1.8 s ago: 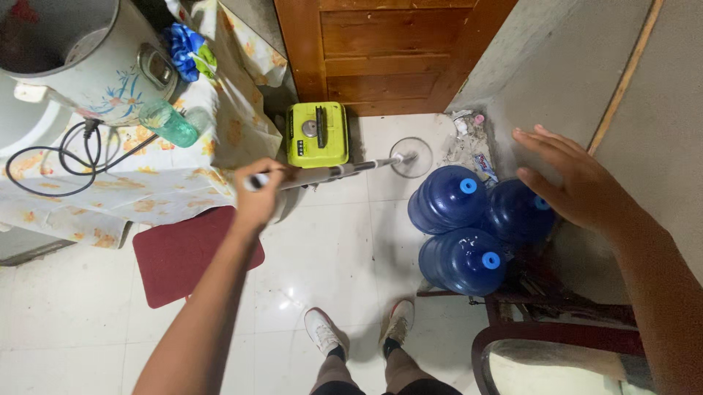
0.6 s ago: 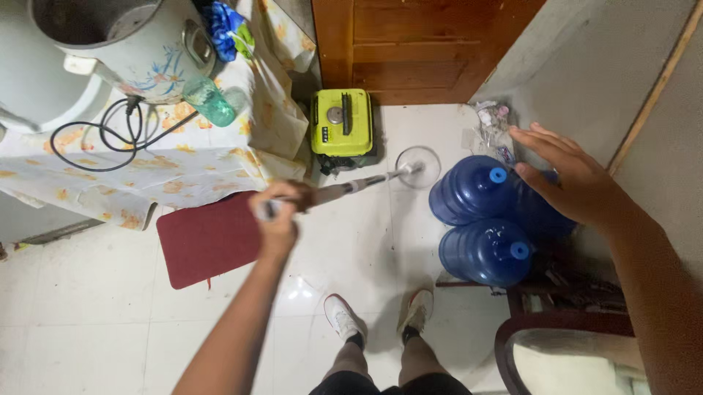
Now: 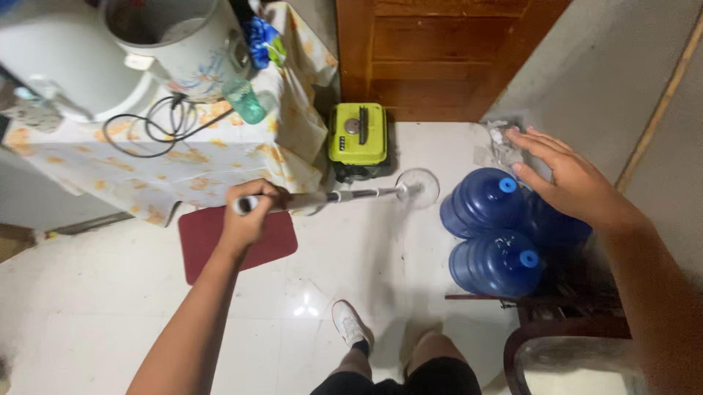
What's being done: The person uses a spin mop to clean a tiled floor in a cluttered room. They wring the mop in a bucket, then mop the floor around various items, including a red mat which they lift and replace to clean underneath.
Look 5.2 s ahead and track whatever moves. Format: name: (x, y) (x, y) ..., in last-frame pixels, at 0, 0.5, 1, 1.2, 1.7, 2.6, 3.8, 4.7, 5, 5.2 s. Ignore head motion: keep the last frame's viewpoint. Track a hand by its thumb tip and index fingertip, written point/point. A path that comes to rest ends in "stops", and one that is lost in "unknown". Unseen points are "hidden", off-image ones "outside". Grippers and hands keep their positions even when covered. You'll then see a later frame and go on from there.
spin mop with round head: (338, 196) (396, 231) (382, 290) (395, 269) (365, 243) (342, 205) (350, 166) (378, 148) (364, 134) (349, 136)
left hand: (270, 199)/(275, 207) (368, 263)/(367, 267) (320, 319)/(324, 327) (358, 294)/(362, 304) (327, 262)/(328, 267) (283, 222)/(286, 221) (303, 166)/(305, 171) (346, 163)/(340, 184) (286, 135)/(295, 150) (252, 139)/(263, 149)
right hand: (516, 171)/(511, 135) (520, 196)/(508, 161) (521, 207)/(506, 173) (521, 209)/(507, 174) (507, 215)/(494, 179) (522, 153)/(513, 120) (373, 189)/(364, 161) (373, 165)/(369, 154) (360, 158)/(351, 145) (351, 157)/(340, 145)

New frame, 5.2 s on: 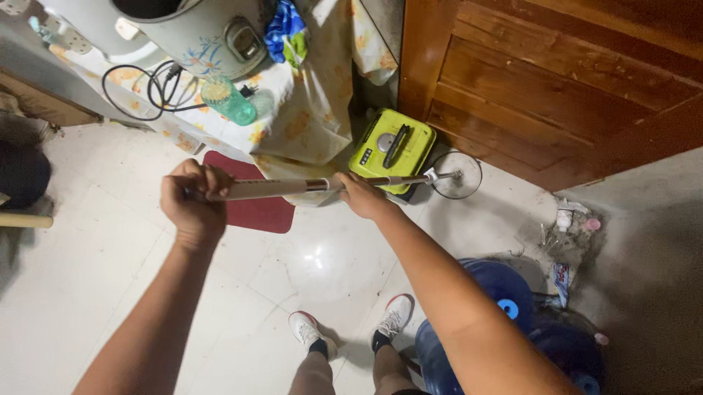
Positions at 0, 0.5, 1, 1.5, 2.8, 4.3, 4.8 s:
spin mop with round head: (332, 183) (392, 196) (360, 196) (345, 202) (365, 228) (217, 286) (156, 317)
left hand: (184, 175)/(195, 188) (283, 184)/(291, 199) (252, 207)/(259, 221) (237, 234)/(245, 244) (235, 210)/(257, 233) (37, 344)/(57, 354) outside
right hand: (341, 195)/(338, 176) (396, 209)/(401, 187) (366, 201)/(367, 189) (350, 209)/(350, 191) (371, 233)/(375, 217) (258, 274)/(258, 258) (208, 295)/(201, 284)

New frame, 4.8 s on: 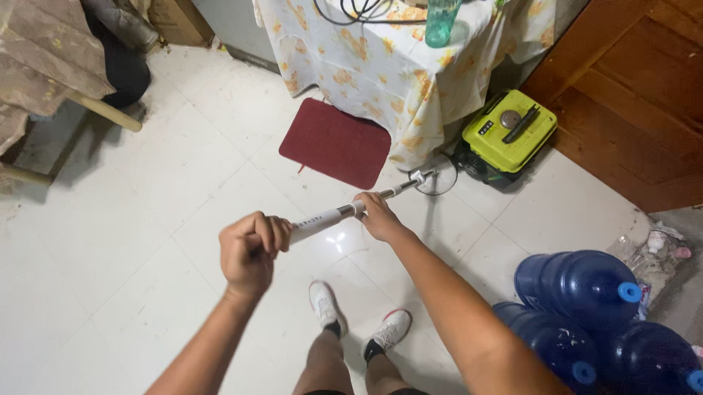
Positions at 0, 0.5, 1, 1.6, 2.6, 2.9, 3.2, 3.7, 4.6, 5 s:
spin mop with round head: (354, 207) (364, 238) (353, 237) (449, 240) (416, 283) (500, 262) (482, 240) (565, 278) (532, 259) (610, 250)
left hand: (254, 242)/(267, 250) (253, 243)/(263, 257) (226, 234)/(237, 250) (377, 219)/(379, 239) (340, 279)/(346, 291) (437, 261)/(437, 270) (385, 203)/(392, 210) (480, 257)/(478, 270) (436, 223)/(443, 239) (560, 254)/(563, 266)
right hand: (359, 215)/(356, 202) (367, 246)/(374, 227) (358, 246)/(361, 229) (538, 276)/(549, 255) (603, 346)/(605, 325) (643, 344)/(640, 320) (666, 331)/(660, 309) (694, 343)/(684, 322) (694, 325)/(682, 304) outside/(701, 310)

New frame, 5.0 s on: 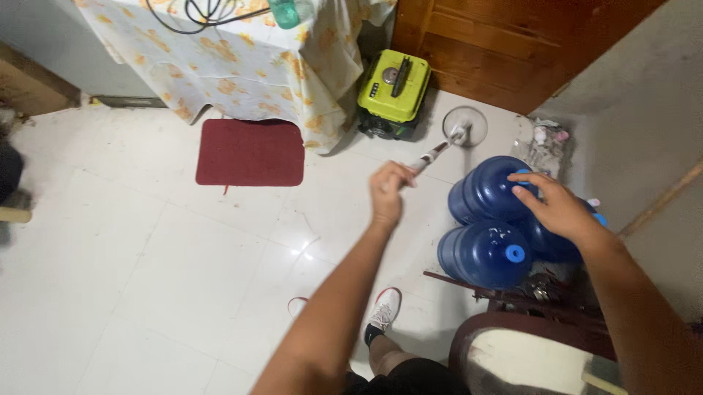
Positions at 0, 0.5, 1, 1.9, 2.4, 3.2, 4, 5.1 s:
spin mop with round head: (428, 157) (377, 185) (416, 183) (286, 194) (260, 160) (334, 183) (341, 235) (338, 338)
left hand: (398, 173)/(404, 183) (313, 184)/(314, 200) (366, 189)/(370, 202) (165, 203)/(180, 215) (133, 134)/(147, 152) (243, 185)/(251, 198) (254, 277)/(259, 286) outside
right hand: (513, 190)/(509, 178) (515, 192)/(510, 182) (521, 191)/(516, 179) (540, 214)/(534, 188) (523, 220)/(527, 196) (524, 193)/(519, 172) (399, 247)/(394, 224) (360, 330)/(355, 295)

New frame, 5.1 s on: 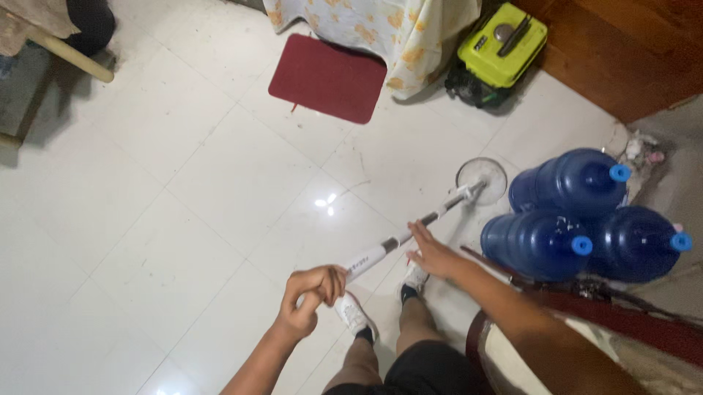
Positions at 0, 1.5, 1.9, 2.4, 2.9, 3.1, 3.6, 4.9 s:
spin mop with round head: (400, 239) (382, 223) (355, 182) (210, 225) (281, 233) (254, 262) (278, 264) (303, 359)
left hand: (319, 289)/(321, 303) (302, 280)/(312, 294) (290, 202)/(292, 212) (79, 225)/(94, 237) (175, 224)/(198, 241) (134, 242)/(144, 262) (207, 260)/(209, 274) (226, 352)/(223, 371)
right hand: (406, 253)/(410, 222) (378, 233)/(383, 199) (481, 169)/(484, 145) (450, 207)/(457, 182) (453, 332)/(464, 290) outside/(490, 379) outside outside

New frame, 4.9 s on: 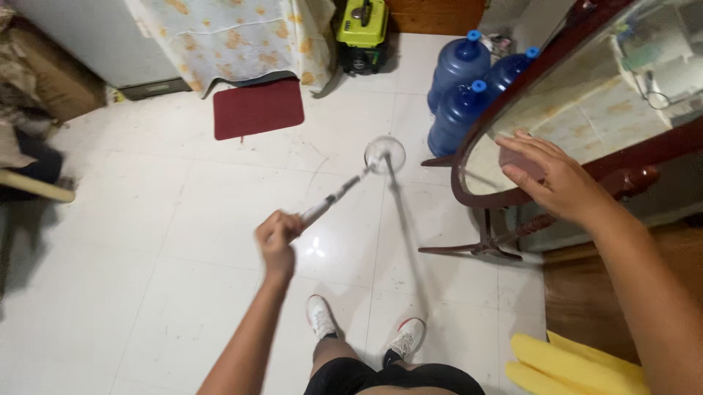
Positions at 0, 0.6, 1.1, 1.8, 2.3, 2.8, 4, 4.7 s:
spin mop with round head: (338, 194) (371, 165) (372, 209) (350, 182) (291, 238) (310, 172) (171, 196) (156, 191)
left hand: (283, 220)/(288, 235) (336, 187)/(343, 195) (322, 251)/(338, 265) (307, 213)/(312, 217) (231, 291)/(242, 296) (282, 198)/(286, 207) (127, 211)/(144, 220) (95, 212)/(104, 216)
right hand: (507, 173)/(499, 140) (515, 180)/(508, 149) (523, 183)/(515, 153) (497, 178)/(489, 149) (406, 178)/(397, 153) (418, 177)/(415, 150) (301, 141)/(299, 122) (276, 130)/(274, 109)

